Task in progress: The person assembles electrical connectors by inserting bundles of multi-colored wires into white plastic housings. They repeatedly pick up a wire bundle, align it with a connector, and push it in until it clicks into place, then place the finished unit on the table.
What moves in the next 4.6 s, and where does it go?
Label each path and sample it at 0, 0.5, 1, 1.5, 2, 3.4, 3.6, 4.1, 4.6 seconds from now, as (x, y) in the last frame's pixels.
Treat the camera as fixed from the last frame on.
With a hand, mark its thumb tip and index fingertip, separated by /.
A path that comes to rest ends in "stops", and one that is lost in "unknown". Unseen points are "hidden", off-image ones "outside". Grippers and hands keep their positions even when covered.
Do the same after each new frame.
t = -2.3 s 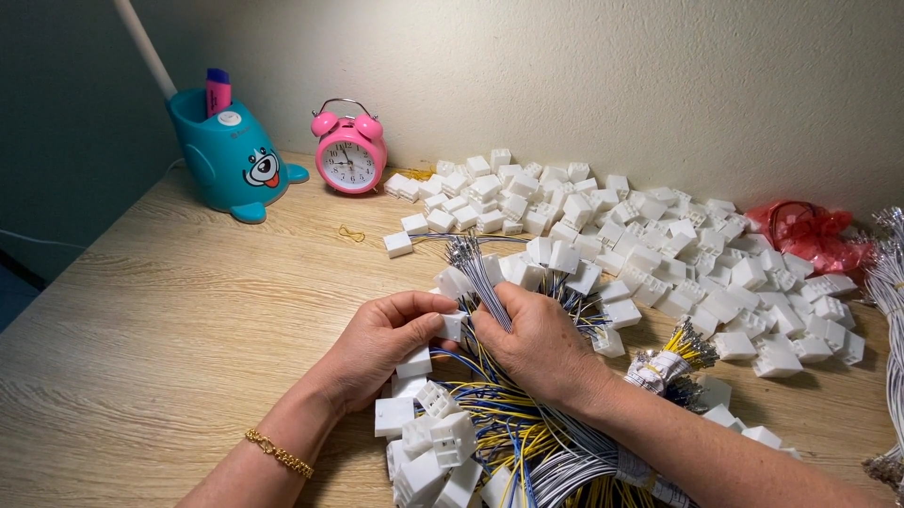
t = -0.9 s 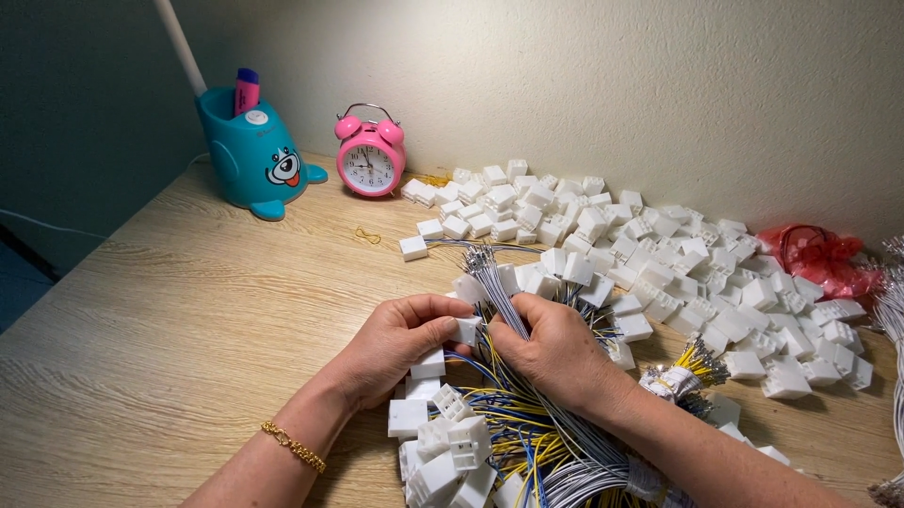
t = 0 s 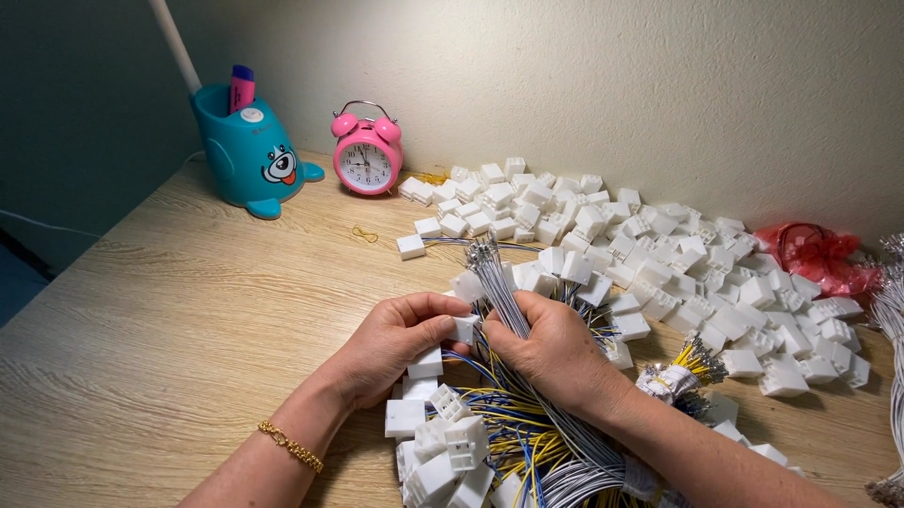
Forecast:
bundle of grey wires: (506, 301) (524, 289) (507, 293) (500, 300) (516, 292) (505, 299) stops
right hand: (483, 323)/(493, 332) (500, 319)/(505, 329) (492, 322)/(488, 328) (480, 327)/(487, 333) (508, 316)/(531, 337) (501, 325)/(510, 341) (499, 321)/(518, 342) (495, 320)/(518, 343) (496, 325)/(501, 334)

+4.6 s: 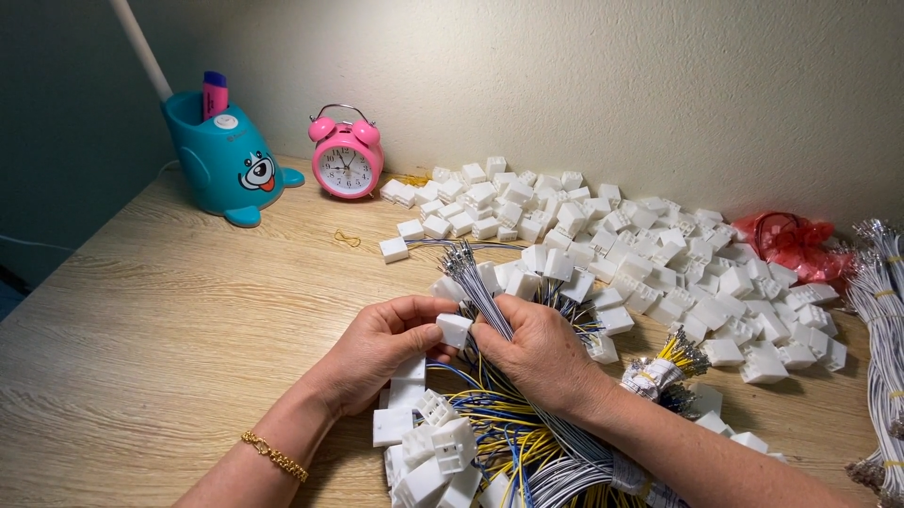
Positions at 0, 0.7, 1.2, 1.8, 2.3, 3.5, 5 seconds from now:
bundle of grey wires: (484, 301) (489, 302) (485, 302) (483, 304) (510, 283) (501, 274) (465, 299)
left hand: (441, 330)/(455, 308) (442, 332)/(456, 309) (440, 333)/(456, 312) (440, 332)/(456, 310) (443, 328)/(450, 300) (448, 464)/(456, 464) (442, 298)/(448, 291)
right hand: (479, 325)/(485, 334) (478, 328)/(487, 337) (479, 326)/(506, 345) (480, 327)/(496, 344) (485, 307)/(486, 301) (484, 282)/(485, 292) (448, 309)/(459, 328)

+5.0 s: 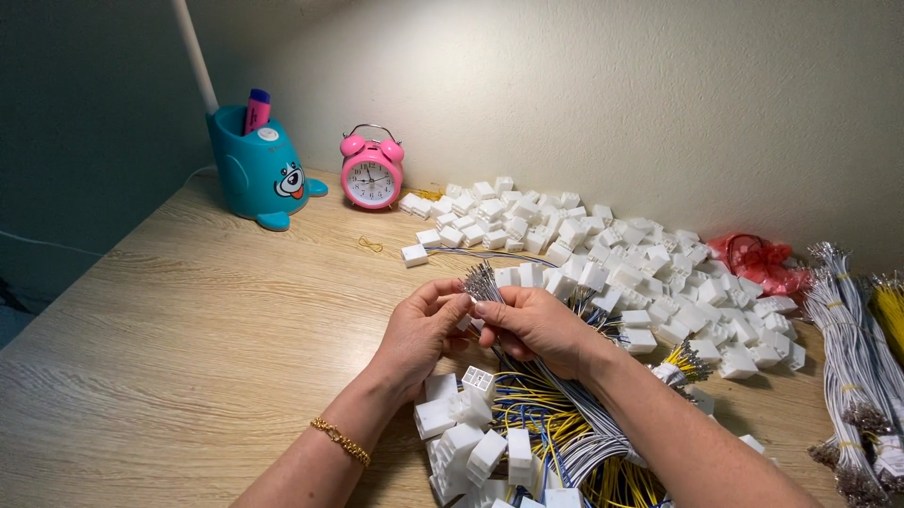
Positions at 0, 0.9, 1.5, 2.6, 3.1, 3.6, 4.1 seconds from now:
bundle of grey wires: (490, 294) (499, 290) (512, 284) (514, 288) stops
left hand: (466, 294)/(470, 289) (461, 289)/(468, 300) (462, 295)/(474, 300) (456, 325)/(470, 312) (456, 328)/(465, 318) (456, 331)/(461, 320) (458, 324)/(465, 314)
right hand: (476, 302)/(484, 319) (479, 301)/(488, 307) (491, 303)/(502, 309) (495, 314)/(503, 314) (500, 320)/(511, 321) stops

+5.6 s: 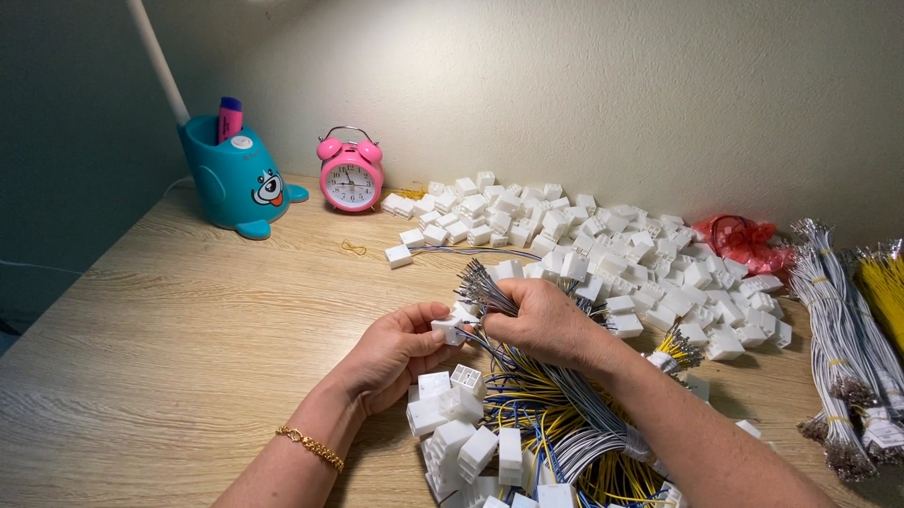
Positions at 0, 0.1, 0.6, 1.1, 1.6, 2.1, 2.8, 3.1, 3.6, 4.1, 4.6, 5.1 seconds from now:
bundle of grey wires: (496, 298) (494, 300) (491, 302) (493, 298) (489, 302) (484, 305) (484, 305) (483, 303) (487, 302) (485, 304) (480, 306) (477, 310)

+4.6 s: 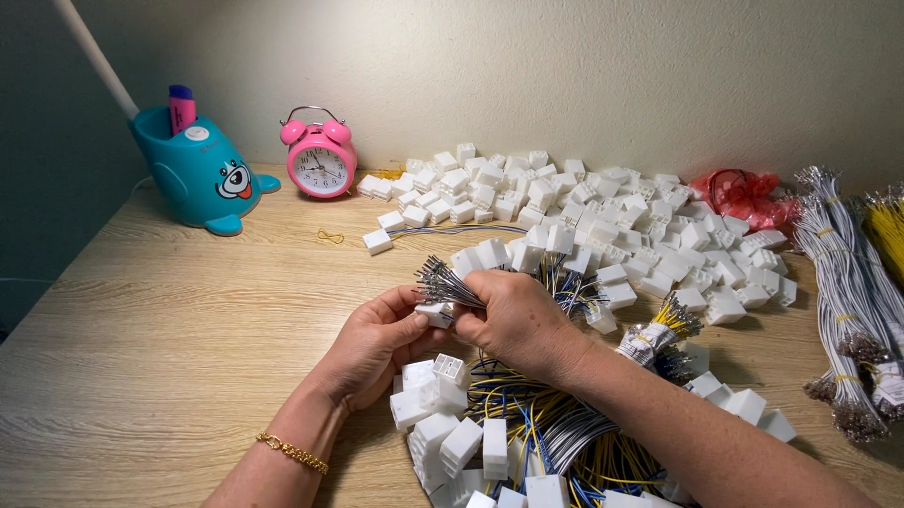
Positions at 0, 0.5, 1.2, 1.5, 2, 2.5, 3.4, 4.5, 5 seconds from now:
bundle of grey wires: (458, 291) (456, 295) (464, 287) (468, 283) (455, 278) (463, 279) (480, 264) (474, 270) (467, 273)
white connector with wires: (434, 313) (434, 316) (438, 312) (437, 310) (434, 293) (444, 293) (460, 278) hidden hidden
left hand: (430, 319)/(434, 300) (434, 318)/(437, 300) (431, 318)/(437, 298) (435, 320)/(441, 297) (441, 301)/(440, 277) (446, 322)/(440, 302) (455, 380)/(472, 362) (455, 455)/(471, 424) (458, 404)/(471, 391)
right hand: (454, 310)/(480, 315) (453, 311)/(478, 315) (458, 306)/(483, 312) (456, 300)/(482, 310) (432, 305)/(433, 309) (449, 295)/(466, 310) (464, 276)/(463, 284) (459, 288)/(466, 302) (455, 293)/(470, 308)

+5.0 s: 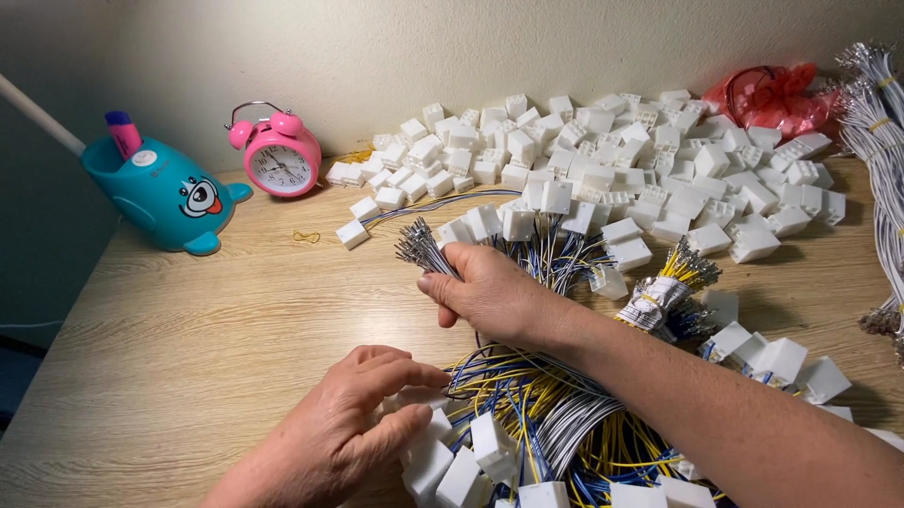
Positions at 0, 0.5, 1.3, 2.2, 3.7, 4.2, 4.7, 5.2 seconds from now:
left hand: (425, 409)/(446, 389) (439, 447)/(454, 367) (441, 368)/(447, 343) (457, 355)/(444, 365) (396, 279)/(416, 285) (404, 275)/(416, 283) (407, 280)/(424, 282) (414, 282)/(425, 284)
right hand: (422, 281)/(442, 295) (418, 280)/(440, 295) (418, 284)/(437, 306) (420, 279)/(446, 297) (418, 291)/(411, 295) (417, 284)/(414, 290) (408, 284)/(422, 286) (416, 285)/(422, 271)

